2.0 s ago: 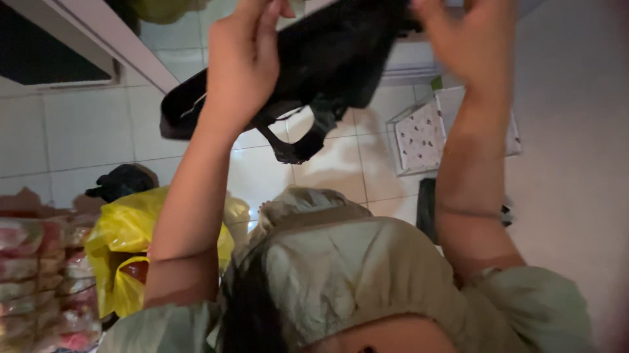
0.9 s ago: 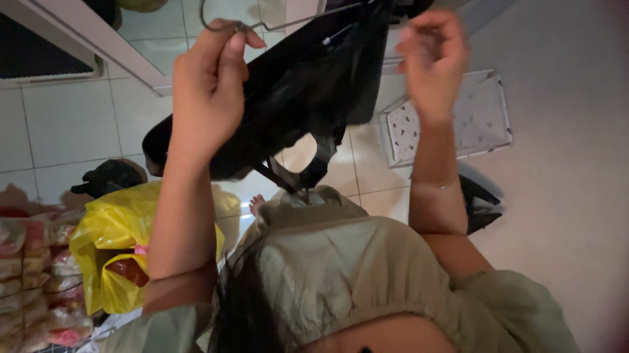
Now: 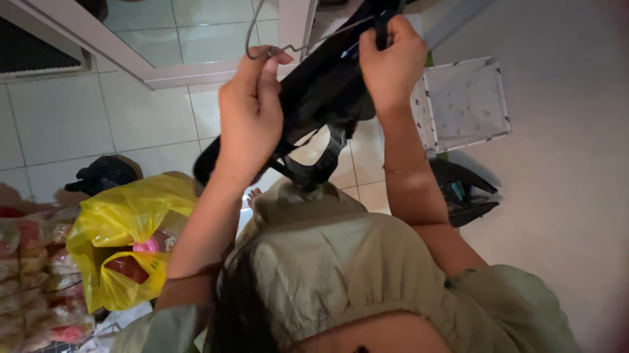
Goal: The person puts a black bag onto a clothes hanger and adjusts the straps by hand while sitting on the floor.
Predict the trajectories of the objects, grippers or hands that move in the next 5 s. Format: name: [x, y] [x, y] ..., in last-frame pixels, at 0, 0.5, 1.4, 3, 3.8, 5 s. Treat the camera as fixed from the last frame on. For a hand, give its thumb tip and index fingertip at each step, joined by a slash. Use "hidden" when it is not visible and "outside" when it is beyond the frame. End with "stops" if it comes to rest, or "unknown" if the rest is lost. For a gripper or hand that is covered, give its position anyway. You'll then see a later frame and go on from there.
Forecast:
black bag with straps: [310, 96] [321, 95] [324, 120] [272, 81] [293, 82] [323, 103]
wire clothes hanger: [290, 51] [311, 64] [323, 85] [219, 33] [222, 18] [228, 47]
left hand: [274, 62]/[285, 60] [299, 81]/[309, 78] [313, 101]/[325, 98] outside/[156, 38] [218, 51]/[209, 38] [324, 71]/[313, 63]
right hand: [368, 30]/[378, 42] [365, 38]/[370, 24] [375, 59]/[373, 53] unknown

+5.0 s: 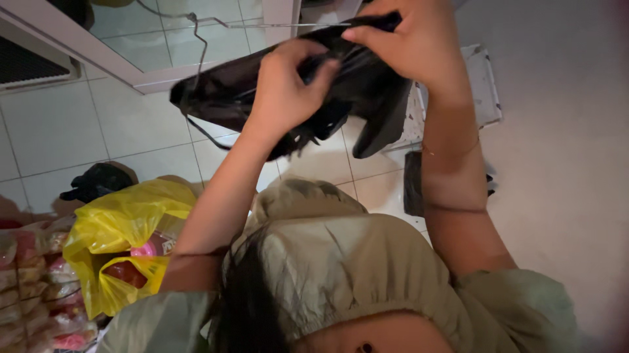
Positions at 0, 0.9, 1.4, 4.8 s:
black bag with straps: [329, 93] [331, 92] [319, 87] [333, 63]
wire clothes hanger: [236, 34] [233, 38] [224, 28] hidden
left hand: [331, 61]/[320, 52] [339, 69]/[323, 57] [330, 48]/[307, 42] [248, 38]/[264, 20]
right hand: [350, 33]/[361, 15] [341, 47]/[350, 33] [356, 40]/[365, 32] unknown

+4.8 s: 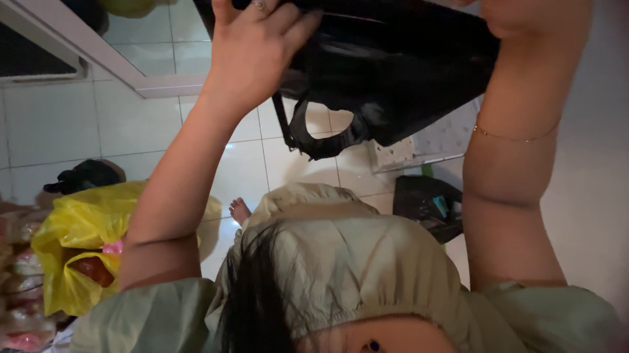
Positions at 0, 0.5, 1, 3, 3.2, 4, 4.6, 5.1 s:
black bag with straps: [359, 69] [352, 83] [358, 82] [370, 91] [355, 99] [330, 110] [321, 83] [324, 68]
wire clothes hanger: hidden hidden [362, 16] [373, 26] [373, 40] [378, 33] [322, 21] [330, 30]
left hand: [280, 36]/[298, 20] [295, 24]/[294, 32] [307, 68]/[308, 52] [291, 73]/[272, 70] [280, 69]/[265, 67] [296, 77]/[276, 70] [245, 68]/[220, 45] [226, 84]/[209, 43]

